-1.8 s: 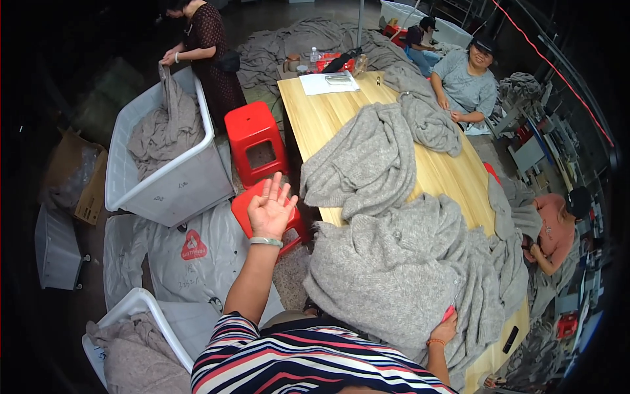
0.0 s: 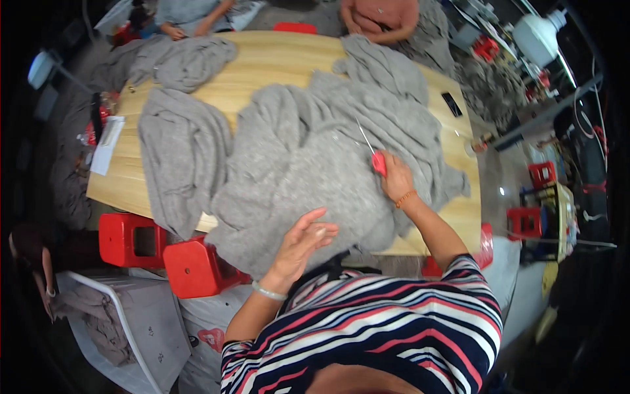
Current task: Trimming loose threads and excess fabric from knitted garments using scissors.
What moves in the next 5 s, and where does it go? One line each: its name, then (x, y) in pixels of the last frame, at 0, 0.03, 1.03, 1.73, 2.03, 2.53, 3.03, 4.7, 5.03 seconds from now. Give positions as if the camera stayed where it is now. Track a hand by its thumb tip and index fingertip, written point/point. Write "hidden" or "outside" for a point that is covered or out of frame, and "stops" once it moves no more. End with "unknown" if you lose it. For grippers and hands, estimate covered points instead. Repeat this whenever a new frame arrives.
red-handled trimming tool with metal shaft: (375, 155) (377, 155) (377, 200) (445, 178) (437, 164) (417, 153) (410, 172) (400, 198) (408, 214)
gray knitted sweater: (305, 192) (305, 192) (283, 200) (332, 179) (318, 176) (311, 186) (316, 195) (297, 200) (306, 197)
left hand: (314, 228)/(318, 208) (325, 230)/(329, 210) (353, 183)/(352, 174) (322, 77)/(304, 53) (272, 100)/(276, 69) (212, 122)/(207, 115) (339, 156)/(331, 133) (316, 186)/(324, 183) (336, 193)/(341, 192)
right hand: (386, 172)/(382, 151) (387, 173)/(384, 152) (382, 226)/(380, 192) (432, 205)/(430, 187) (428, 188)/(427, 170) (419, 176)/(417, 159) (419, 189)/(414, 172) (415, 216)/(405, 199) (421, 226)/(411, 210)

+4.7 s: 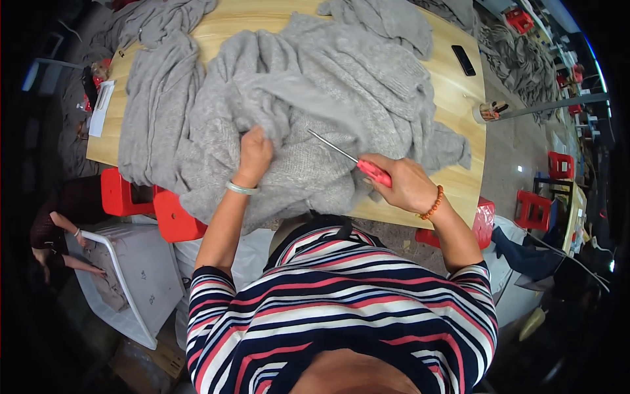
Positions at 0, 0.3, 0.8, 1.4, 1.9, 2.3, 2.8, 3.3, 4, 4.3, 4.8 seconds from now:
red-handled trimming tool with metal shaft: (357, 163) (367, 183) (382, 168) (381, 153) (353, 138) (352, 145) (346, 150) (337, 132) (391, 141) (390, 141) (387, 137)
gray knitted sweater: (271, 148) (278, 146) (280, 143) (211, 97) (214, 21) (225, 12) stops
gray knitted sweater: (159, 113) (159, 113) (159, 113) (159, 113) (159, 113) (159, 113) (170, 102) (174, 103) (253, 97) (254, 109) (255, 115)
left hand: (272, 137)/(282, 134) (290, 146)/(297, 146) (278, 182)/(284, 160) (141, 10)/outside outside (195, 87)/(165, 72) (177, 105)/(149, 105) (167, 109)/(167, 109) (262, 135)/(235, 100) (212, 113)/(204, 107) (201, 136)/(186, 126)
right hand: (372, 188)/(364, 165) (380, 201)/(373, 179) (393, 185)/(387, 168) (389, 173)/(386, 151) (356, 155)/(358, 135) (354, 161)/(356, 141) (349, 165)/(349, 144) (343, 148)/(341, 129) (393, 159)/(394, 138) (393, 158)/(392, 138) (389, 156)/(389, 135)

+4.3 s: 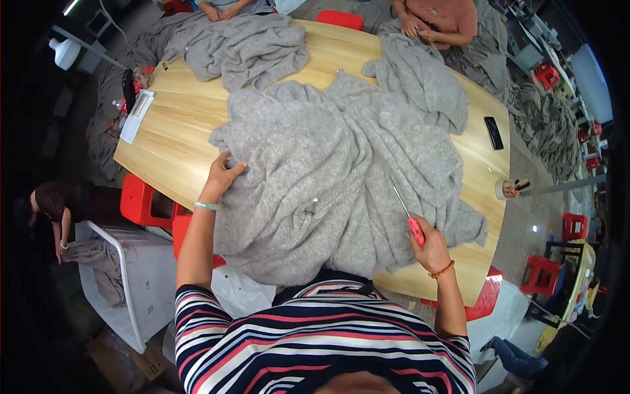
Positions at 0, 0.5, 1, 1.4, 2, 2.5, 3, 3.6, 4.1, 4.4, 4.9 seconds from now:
red-handled trimming tool with metal shaft: (411, 219) (408, 216) (394, 223) (394, 225) (386, 212) (378, 203) (346, 196) (352, 201) (341, 215) (388, 123) (356, 161)
gray knitted sweater: (285, 172) (287, 186) (286, 218) (274, 197) (243, 184) (254, 164) (262, 164) (261, 171) (263, 169) (270, 185) (237, 181)
left hand: (242, 163)/(235, 154) (230, 186)/(216, 172) (225, 154)/(202, 135) (257, 166)/(257, 162) (237, 129)/(238, 122) (260, 136)/(269, 138) (283, 133)/(290, 131) (278, 146)/(282, 143) (269, 158)/(269, 154) (272, 166)/(271, 161) (259, 123)/(260, 122)
right hand: (411, 235)/(413, 216) (408, 234)/(411, 214) (398, 241)/(400, 221) (396, 242)/(399, 222) (389, 233)/(390, 211) (381, 222)/(381, 198) (354, 216)/(353, 189) (355, 221)/(358, 195) (348, 236)/(347, 212) (381, 151)/(390, 124) (356, 186)/(361, 161)

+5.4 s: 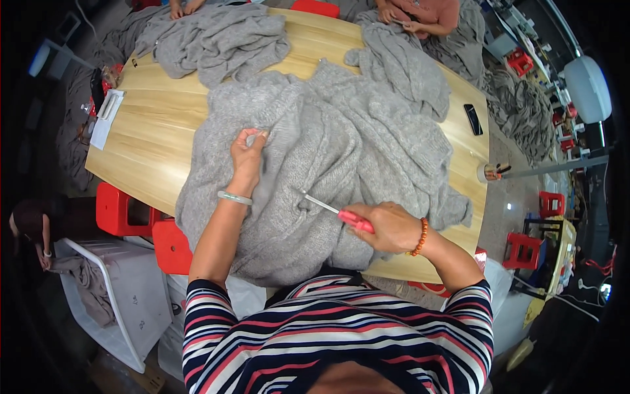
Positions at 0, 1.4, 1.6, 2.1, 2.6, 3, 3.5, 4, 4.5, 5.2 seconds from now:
red-handled trimming tool with metal shaft: (340, 213) (389, 187) (395, 189) (378, 187) (356, 219) (353, 224) (354, 219) (352, 226) (341, 228) (344, 212)
gray knitted sweater: (271, 177) (276, 174) (284, 175) (253, 176) (249, 185) (244, 188) (233, 195) (235, 190) (236, 189) (247, 187)
left hand: (266, 133)/(261, 131) (332, 208)/(335, 197) (249, 177)/(244, 170) (201, 211)/(196, 202) (294, 200)/(293, 185) (297, 202)/(301, 200) (219, 172)/(226, 164) (275, 181)/(271, 170) (271, 178)/(275, 177) (287, 186)/(287, 199)
right hand: (354, 233)/(347, 212) (392, 207)/(393, 189) (396, 209)/(399, 191) (382, 207)/(382, 189) (366, 236)/(358, 213) (365, 245)/(355, 223) (363, 236)/(354, 212) (367, 244)/(359, 224) (358, 244)/(349, 224) (358, 232)/(351, 211)

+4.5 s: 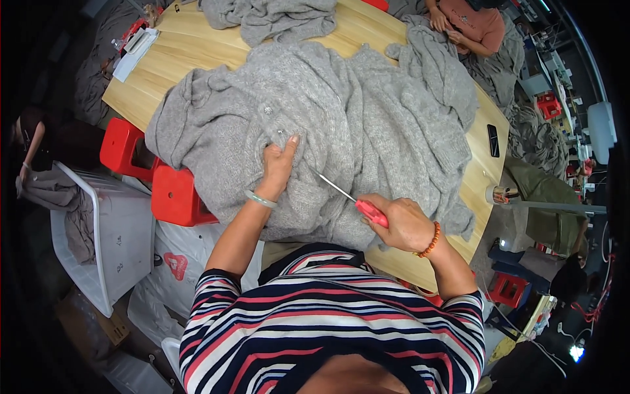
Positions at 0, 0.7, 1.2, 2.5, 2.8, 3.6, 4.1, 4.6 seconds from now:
red-handled trimming tool with metal shaft: (356, 202) (363, 186) (373, 199) hidden hidden (385, 194) (386, 189) (444, 174)
gray knitted sweater: (261, 138) (273, 142) (273, 143) (288, 152) (300, 147) (320, 39) (330, 23) (330, 23)
gray knitted sweater: (408, 138) (408, 138) (408, 138) (408, 138) (408, 138) (408, 138) (408, 138) (417, 155)
left hand: (297, 139)/(300, 139) (308, 153)/(305, 166) (312, 162)/(297, 174) (302, 213)/(308, 148) (298, 201)/(308, 169) outside (361, 116)/(368, 95) (398, 187)/(421, 182)
right hand: (369, 221)/(365, 199) (372, 209)/(370, 188) (380, 224)/(375, 201) (364, 237)/(352, 221) (377, 235)/(364, 215) (384, 205)/(393, 196) (391, 204)/(394, 189) (435, 196)/(434, 190)

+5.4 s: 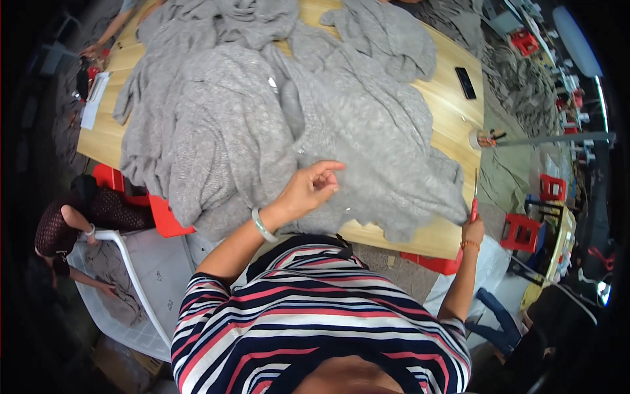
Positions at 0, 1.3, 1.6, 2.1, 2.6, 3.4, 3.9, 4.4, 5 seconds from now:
red-handled trimming tool with metal shaft: (474, 201) (373, 235) (361, 216) (424, 152) (438, 114) (524, 268) (440, 196) (411, 195) (369, 216)
gray knitted sweater: (369, 143) (370, 154) (364, 148) (356, 160) (370, 150) (461, 171) (376, 159) (372, 153) (366, 149)
left hand: (334, 188)/(337, 163) (327, 190)/(335, 174) (317, 163)/(311, 149) (393, 253)/(398, 246) (353, 146)/(339, 131) (460, 65)/(467, 28) (344, 129)/(329, 105) (335, 135)/(336, 132) (326, 127)/(326, 121)
right hand: (469, 215)/(472, 218) (386, 259)/(392, 250) (376, 239)/(382, 232) (406, 180)/(417, 179) (421, 165)/(422, 150) (493, 274)/(511, 261) (433, 222)/(445, 220) (424, 223)/(432, 209) (393, 238)/(396, 224)

